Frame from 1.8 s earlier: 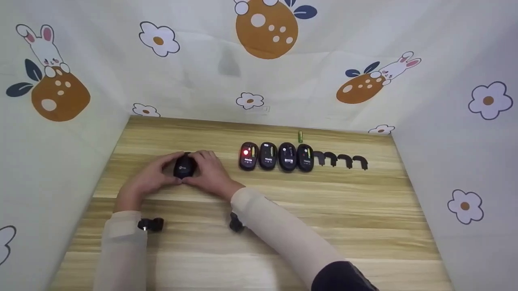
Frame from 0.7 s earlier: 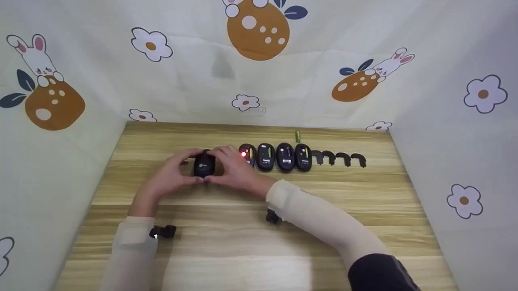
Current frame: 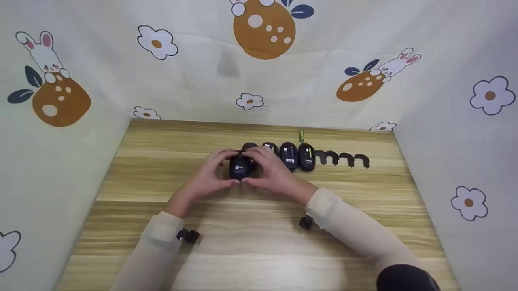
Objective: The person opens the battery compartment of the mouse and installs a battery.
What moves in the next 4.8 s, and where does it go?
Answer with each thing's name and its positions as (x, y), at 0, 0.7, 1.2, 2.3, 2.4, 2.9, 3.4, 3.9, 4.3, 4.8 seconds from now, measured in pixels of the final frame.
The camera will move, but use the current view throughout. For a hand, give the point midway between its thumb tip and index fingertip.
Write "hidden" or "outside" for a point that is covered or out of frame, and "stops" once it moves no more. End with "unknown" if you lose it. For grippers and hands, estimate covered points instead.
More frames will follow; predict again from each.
black wireless mouse: (240, 167) (268, 175) (279, 176) (282, 172) (282, 172) (282, 171) (282, 172) (281, 177) stops
left hand: (235, 169) (263, 177) (274, 179) (279, 177) (279, 176) stops
right hand: (239, 169) (267, 177) (279, 179) (282, 174) stops

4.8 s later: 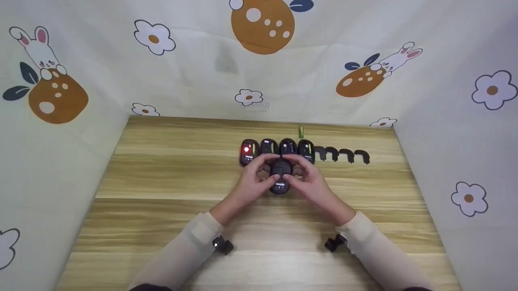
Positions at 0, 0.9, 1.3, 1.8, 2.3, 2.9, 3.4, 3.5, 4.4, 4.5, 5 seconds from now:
black battery cover: (281, 167) (281, 167) (282, 167) (282, 166) (284, 165) (295, 159) (316, 153) (321, 151) (353, 146) (358, 145) (374, 148)
right hand: (279, 169) (280, 171) (280, 170) (282, 170) (283, 167) (295, 162) (316, 156) (321, 155) (353, 149) (357, 149) (375, 150)

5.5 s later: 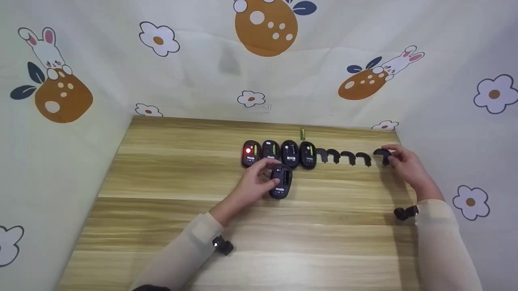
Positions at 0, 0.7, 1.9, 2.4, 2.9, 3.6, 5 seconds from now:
right hand: (383, 155) (380, 158) (379, 154) (359, 144) (329, 136) (304, 132) (301, 131)

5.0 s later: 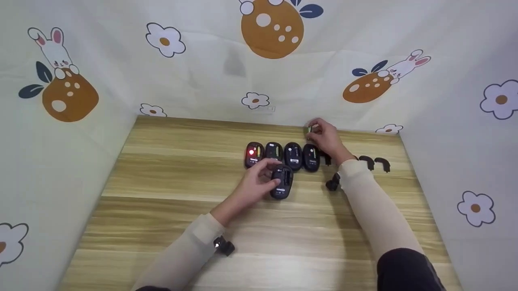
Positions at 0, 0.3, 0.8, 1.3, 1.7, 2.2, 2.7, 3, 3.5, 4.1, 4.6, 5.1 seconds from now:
green AA battery: (310, 129) (312, 125) (305, 137) (299, 151) (293, 164) (289, 173) stops
right hand: (304, 133) (307, 128) (301, 137) (295, 149) (290, 161) (286, 171) (285, 175) (286, 175) (286, 176) (287, 176) (287, 170) (288, 171)

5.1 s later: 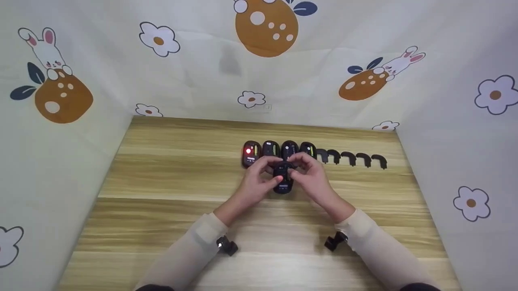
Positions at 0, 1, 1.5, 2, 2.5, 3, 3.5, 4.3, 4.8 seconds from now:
black wireless mouse: (282, 177) (281, 174) (280, 171) (272, 168) (258, 161) (242, 156) (232, 151) stops
green AA battery: (288, 173) (285, 169) (285, 165) (277, 163) (263, 155) (247, 150) (236, 146) stops
left hand: (279, 172) (275, 167) (274, 171) (266, 171) (252, 163) (236, 157) (226, 153) stops
right hand: (285, 169) (280, 178) (279, 174) (272, 172) (258, 163) (243, 158) (230, 154) (227, 157) (227, 157)

